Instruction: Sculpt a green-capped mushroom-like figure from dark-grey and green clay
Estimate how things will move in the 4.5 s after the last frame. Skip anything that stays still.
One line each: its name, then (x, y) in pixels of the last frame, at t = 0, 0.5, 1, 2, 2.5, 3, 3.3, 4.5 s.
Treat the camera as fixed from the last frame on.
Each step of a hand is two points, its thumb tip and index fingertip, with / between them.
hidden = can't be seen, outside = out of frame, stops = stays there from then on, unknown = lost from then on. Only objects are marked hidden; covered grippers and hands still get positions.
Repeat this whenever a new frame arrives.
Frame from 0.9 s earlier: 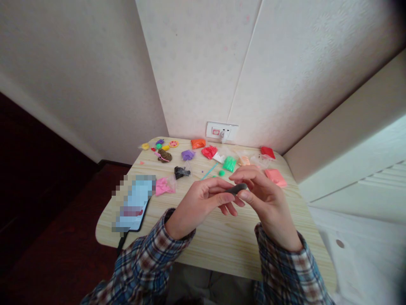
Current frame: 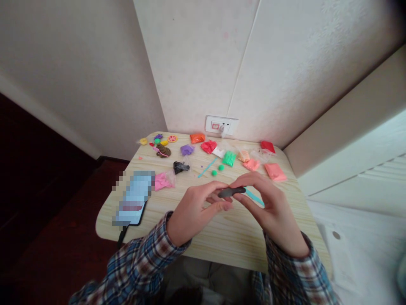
long dark-grey clay roll: (232, 191) (231, 202) (228, 196) (222, 196) (222, 194) (230, 198) (233, 207) hidden
left hand: (235, 204)/(234, 191) (200, 205)/(209, 202) (190, 193)/(197, 193) (193, 193)/(200, 192) (193, 193)/(200, 193) (192, 194)/(201, 195) (191, 195)/(201, 196) (191, 192)/(198, 184)
right hand: (235, 195)/(232, 190) (232, 205)/(233, 203) (228, 224)/(224, 196) (228, 228)/(224, 199) (230, 226)/(224, 198) (229, 201)/(231, 199) (232, 211)/(234, 200) (227, 235)/(224, 202)

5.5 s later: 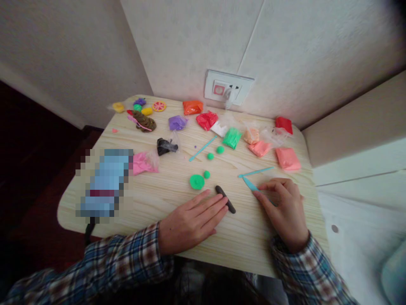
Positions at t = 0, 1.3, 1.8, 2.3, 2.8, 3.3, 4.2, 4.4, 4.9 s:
long dark-grey clay roll: (225, 199) (230, 196) (236, 199) (234, 192) (233, 193) (232, 194) (237, 195) (239, 197) (238, 200)
teal plastic clay knife: (254, 188) (272, 182) (271, 183) (251, 198) (247, 205) (243, 204) (271, 187) (266, 191) (251, 208)
left hand: (217, 227)/(228, 210) (230, 235)/(238, 199) (230, 194)/(234, 188) (232, 200)/(228, 197) (231, 199)/(227, 197) (231, 199)/(226, 197) (240, 199)/(244, 195) (241, 201)/(246, 197) (246, 205)/(249, 202)
right hand: (256, 190)/(259, 189) (275, 188)/(268, 192) (272, 189)/(265, 190) (256, 206)/(253, 211) (251, 214)/(246, 219) (247, 213)/(245, 226) (268, 197)/(261, 198) (266, 201)/(256, 203) (251, 210)/(255, 230)

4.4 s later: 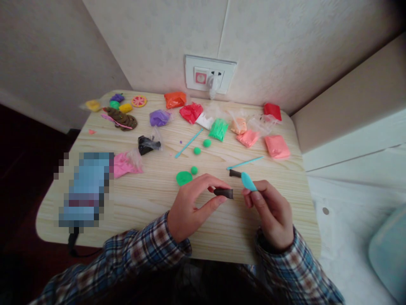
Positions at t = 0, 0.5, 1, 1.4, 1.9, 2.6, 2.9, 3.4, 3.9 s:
long dark-grey clay roll: (223, 192) (223, 196) (226, 201) (225, 198) (227, 202) (223, 201) (223, 203) stops
short dark-grey clay piece: (235, 174) (235, 174) (235, 174) (235, 174) (235, 174) (235, 174) (235, 174) (236, 175) (250, 171)
teal plastic clay knife: (250, 185) (234, 204) (245, 201) (263, 191) (250, 187) (237, 187) (232, 189) (231, 195) (231, 195)
left hand: (226, 197)/(231, 192) (229, 201)/(234, 197) (234, 207)/(234, 200) (234, 205)/(238, 196) (237, 210)/(237, 202) (221, 201)/(228, 196) stops
right hand: (253, 193)/(243, 196) (236, 204)/(243, 224) (243, 200)/(247, 220) (265, 198)/(254, 210) (235, 204)/(240, 200) (248, 191)/(236, 180) (244, 194)/(233, 179) (239, 180)/(239, 174) (254, 175)/(256, 168)

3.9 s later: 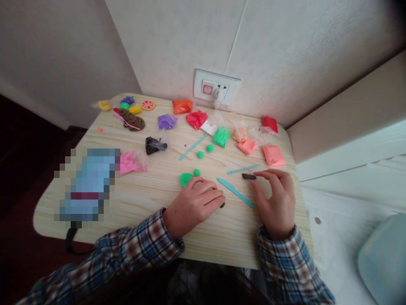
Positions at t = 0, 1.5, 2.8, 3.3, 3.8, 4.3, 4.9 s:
long dark-grey clay roll: (223, 205) hidden hidden (196, 188) (204, 192) (213, 198) hidden
left hand: (224, 202)/(227, 200) (180, 193)/(193, 194) (172, 187)/(185, 189) (175, 190)/(188, 192) stops
right hand: (253, 180)/(255, 174) (202, 231)/(205, 195) (196, 232)/(200, 195) (195, 231)/(197, 194) (207, 201)/(205, 186) (216, 209)/(220, 188) (197, 222)/(202, 188)

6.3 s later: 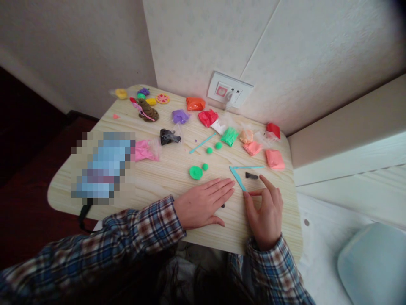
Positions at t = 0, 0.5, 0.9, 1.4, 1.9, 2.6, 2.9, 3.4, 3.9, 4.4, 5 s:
long dark-grey clay roll: (223, 204) (220, 195) (216, 197) (220, 196) (216, 197) (213, 203) (212, 204) (213, 203) (214, 199) (217, 198) (218, 184)
left hand: (227, 226)/(236, 190) (225, 233)/(238, 196) (217, 237)/(232, 199) (222, 236)/(237, 199) (223, 231)/(238, 199) (199, 231)/(216, 197) (196, 231)/(211, 196) (203, 239)/(218, 198) (214, 239)/(228, 200) (221, 241)/(235, 203) (229, 234)/(245, 202)

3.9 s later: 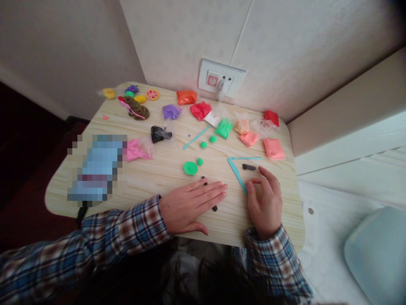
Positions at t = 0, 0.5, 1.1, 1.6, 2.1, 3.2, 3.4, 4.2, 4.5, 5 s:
long dark-grey clay roll: (210, 194) (213, 193) (215, 179) (204, 194) (213, 191) (214, 195) stops
teal plastic clay knife: (239, 176) (239, 176) (239, 176) (239, 176) (239, 176) (237, 179) (235, 181) (241, 195) (237, 199) (237, 196)
left hand: (212, 234)/(225, 194) (219, 236)/(232, 197) (227, 229)/(243, 195) (189, 241)/(211, 210) (209, 243)/(227, 208) (209, 226)/(223, 193) (200, 225)/(215, 193) (196, 233)/(215, 208) (197, 235)/(208, 199) (217, 241)/(212, 193)
right hand: (249, 184)/(248, 183) (249, 184)/(248, 184) (249, 184)/(248, 183) (250, 183)/(249, 184) (250, 183)/(248, 183) (244, 185)/(247, 186) (244, 185)/(247, 187) (246, 201)/(246, 200) (242, 203)/(241, 213) (237, 203)/(234, 214)

